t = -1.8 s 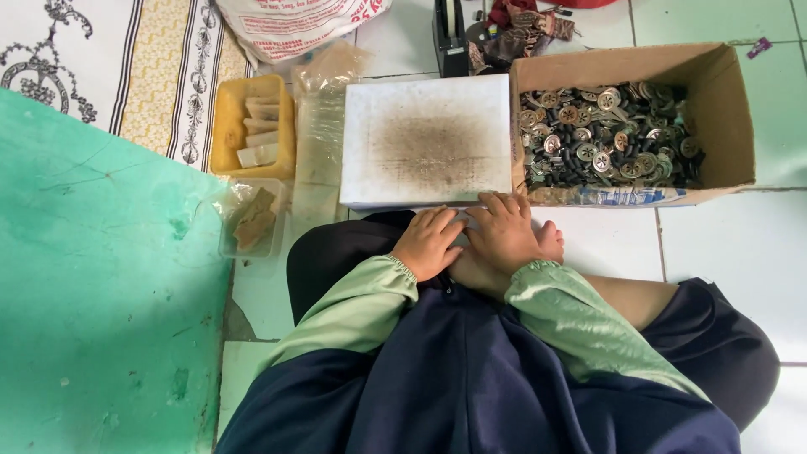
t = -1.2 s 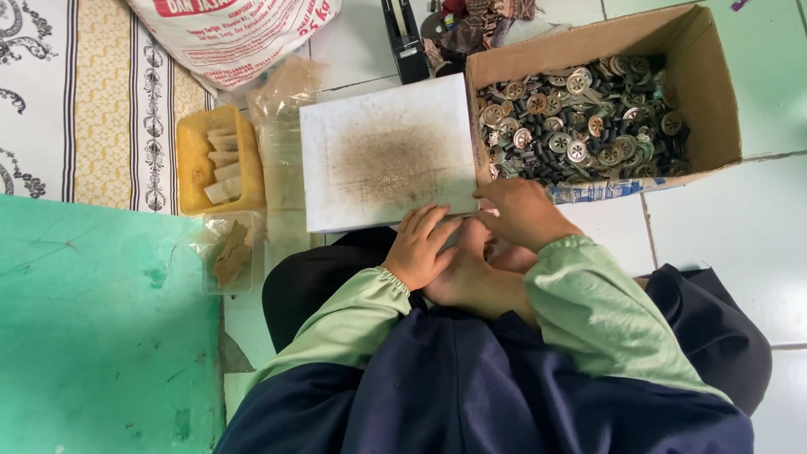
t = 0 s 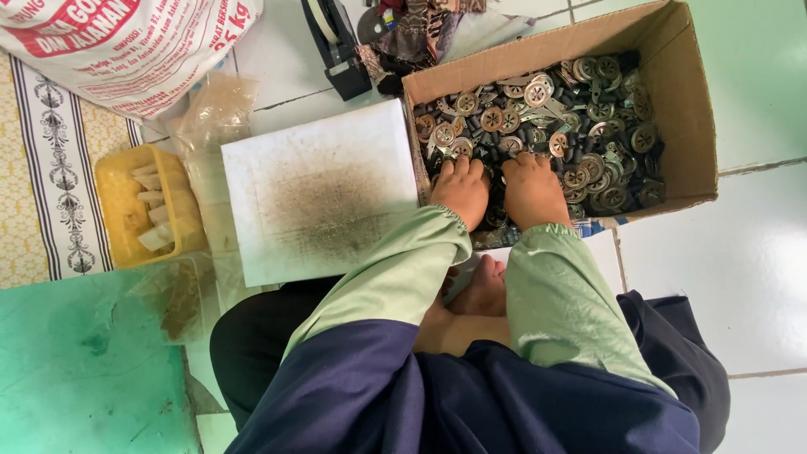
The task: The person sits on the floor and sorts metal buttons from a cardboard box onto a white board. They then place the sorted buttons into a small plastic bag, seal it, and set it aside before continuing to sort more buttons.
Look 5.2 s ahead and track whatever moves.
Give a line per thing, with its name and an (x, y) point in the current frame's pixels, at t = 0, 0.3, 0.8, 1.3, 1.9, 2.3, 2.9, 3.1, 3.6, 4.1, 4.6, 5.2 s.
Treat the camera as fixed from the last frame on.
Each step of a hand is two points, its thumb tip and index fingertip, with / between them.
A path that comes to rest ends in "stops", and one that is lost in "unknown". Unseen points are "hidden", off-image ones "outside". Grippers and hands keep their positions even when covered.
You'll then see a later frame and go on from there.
round metal button: hidden hidden (352, 226) (347, 208) (359, 209) stops
round metal button: hidden hidden hidden hidden hidden hidden (513, 198) (436, 221) (360, 231) stops
left hand: (471, 190)/(470, 188) (470, 202)/(480, 180) (353, 263)/(342, 234) (352, 244)/(342, 217) (437, 283)/(435, 260) (541, 242)/(530, 210) (522, 253)/(510, 203) (455, 278)/(433, 227) (372, 277)/(353, 241) (401, 274)/(385, 241) (510, 233)/(505, 203) (505, 222)/(494, 204)
right hand: (515, 182)/(508, 172) (507, 174)/(497, 167) (367, 228)/(357, 220) (354, 208)/(347, 200) (464, 246)/(458, 223) (551, 202)/(554, 184) (525, 205)/(523, 191) (449, 231)/(445, 218) (368, 236)/(369, 222) (396, 236)/(394, 225) (541, 185)/(543, 167) (522, 175)/(526, 170)

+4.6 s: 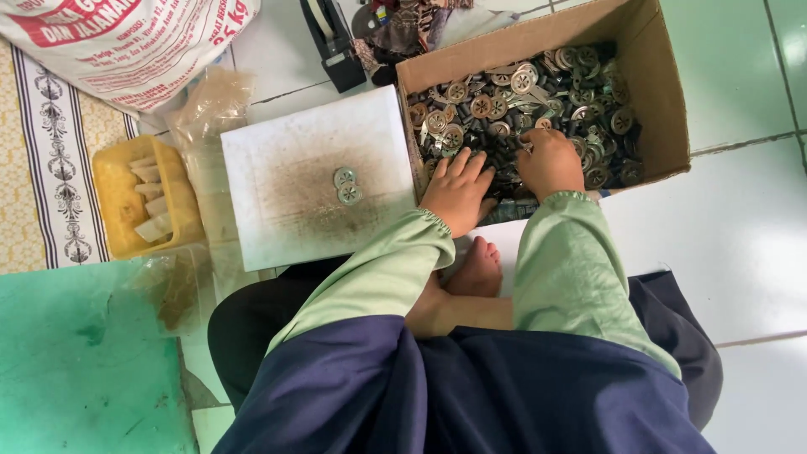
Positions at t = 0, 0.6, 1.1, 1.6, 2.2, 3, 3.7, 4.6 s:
round metal button: hidden hidden (454, 177) (362, 216) (358, 213) (353, 209) stops
left hand: (495, 198)/(490, 170) (491, 191)/(481, 176) (458, 214)/(456, 189) (351, 253)/(344, 227) (382, 242)/(370, 215) (474, 220)/(457, 208) (455, 206)/(448, 202) (435, 238)/(430, 204)
right hand: (524, 154)/(526, 138) (506, 146)/(510, 141) (473, 174)/(476, 169) (370, 215)/(377, 207) (380, 215)/(377, 206) (467, 156)/(471, 139) (459, 146)/(470, 133) (465, 171)/(467, 168)

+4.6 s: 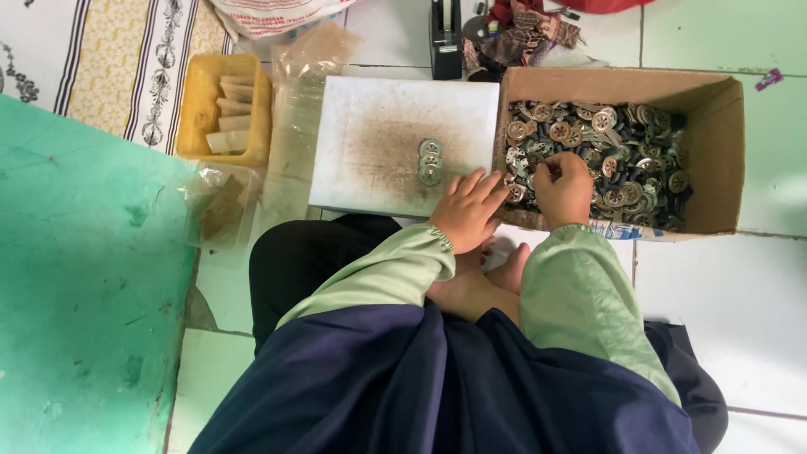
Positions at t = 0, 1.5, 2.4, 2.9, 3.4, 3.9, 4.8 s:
round metal button: (552, 170) (437, 185) stops
round metal button: hidden hidden hidden hidden hidden (567, 180) (435, 203)
left hand: (498, 221)/(507, 187) (565, 234)/(574, 203) (559, 241)/(556, 215) (557, 239)/(565, 209) (548, 238)/(563, 200) (531, 244)/(547, 218) (423, 233)/(421, 210)
right hand: (544, 168)/(546, 166) (644, 195)/(649, 183) (572, 179)/(558, 164) (632, 181)/(614, 172) (593, 191)/(591, 180) (565, 191)/(564, 187) (441, 204)/(448, 198)

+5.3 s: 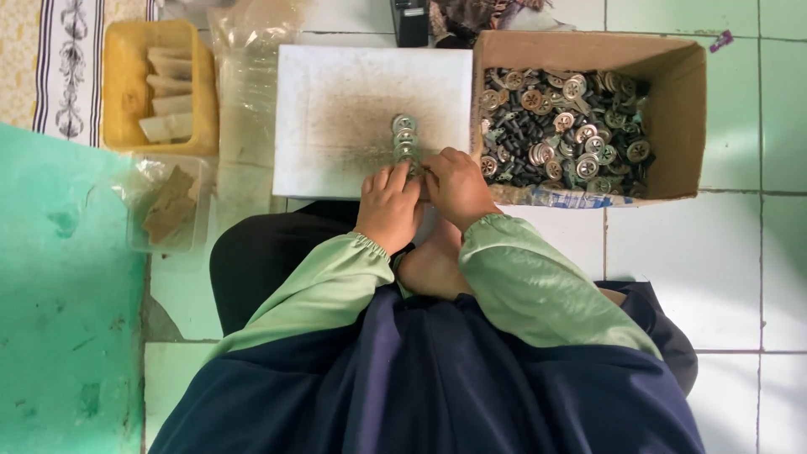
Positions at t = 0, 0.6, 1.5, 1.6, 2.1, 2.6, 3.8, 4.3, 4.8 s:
round metal button: hidden (599, 137) (560, 136) (543, 134) (426, 128) (421, 129) (414, 121) stops
round metal button: hidden hidden hidden hidden hidden hidden hidden (600, 148) (503, 151)
left hand: (421, 199)/(419, 182) (564, 172)/(561, 158) (545, 162)/(553, 138) (532, 165)/(544, 131) (402, 155)/(410, 126) (411, 157)/(412, 133) (571, 200)/(572, 167) (545, 199)/(553, 168) (490, 170)/(492, 137)
right hand: (429, 172)/(427, 166) (602, 148)/(607, 136) (570, 146)/(571, 141) (553, 142)/(550, 134) (437, 131)/(438, 123) (430, 131)/(435, 114) (613, 141)/(608, 163) (598, 155)/(600, 154) (515, 158)/(515, 150)

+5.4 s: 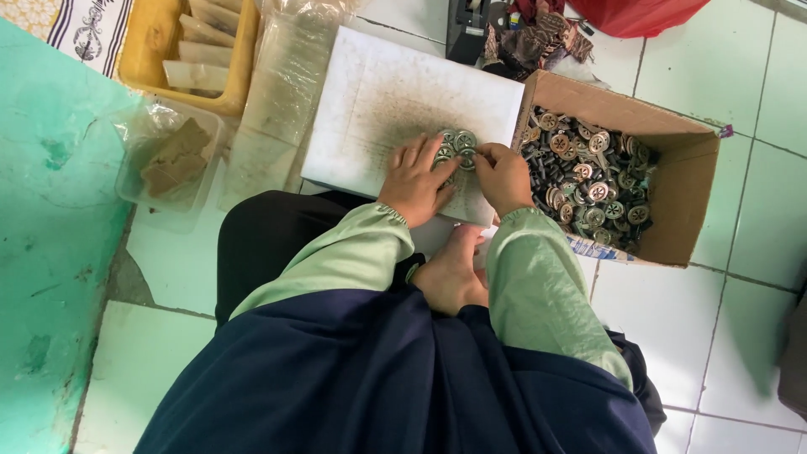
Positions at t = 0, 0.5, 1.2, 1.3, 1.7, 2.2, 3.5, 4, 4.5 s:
round metal button: hidden hidden hidden hidden hidden (610, 210) (464, 175) (480, 175) (480, 175)
left hand: (455, 186)/(458, 161) (477, 194)/(478, 167) (558, 244)/(556, 213) (556, 244)/(555, 212) (553, 242)/(550, 213) (542, 241)/(546, 215) (453, 206)/(456, 180) (514, 233)/(520, 207) (577, 228)/(566, 206)
right hand: (476, 160)/(477, 152) (486, 170)/(483, 156) (614, 213)/(616, 197) (618, 209)/(613, 198) (614, 206)/(607, 201) (609, 217)/(605, 219) (468, 178)/(474, 167) (564, 197)/(568, 186) (577, 197)/(584, 186)

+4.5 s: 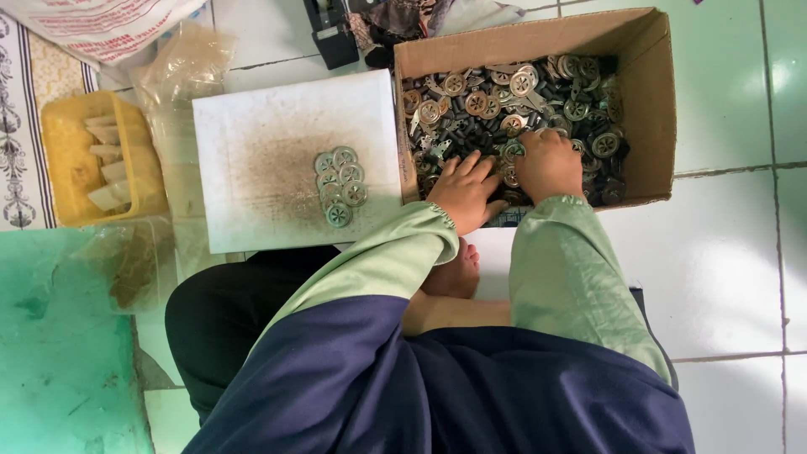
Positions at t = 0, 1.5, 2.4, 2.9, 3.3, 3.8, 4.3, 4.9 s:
round metal button: hidden hidden hidden hidden (530, 152) (463, 176) (379, 221) (356, 232)
left hand: (506, 203)/(497, 178) (371, 245)/(365, 214) (402, 245)/(389, 215) (519, 193)/(520, 172) (514, 196)/(515, 170) (465, 220)/(462, 182) (360, 264)/(353, 237) (348, 258)/(350, 239)
right hand: (517, 158)/(525, 142) (388, 208)/(388, 197) (500, 171)/(508, 156) (533, 170)/(532, 150) (533, 164)/(545, 142) (482, 176)/(487, 164) (394, 219)/(400, 209) (368, 228)/(372, 217)

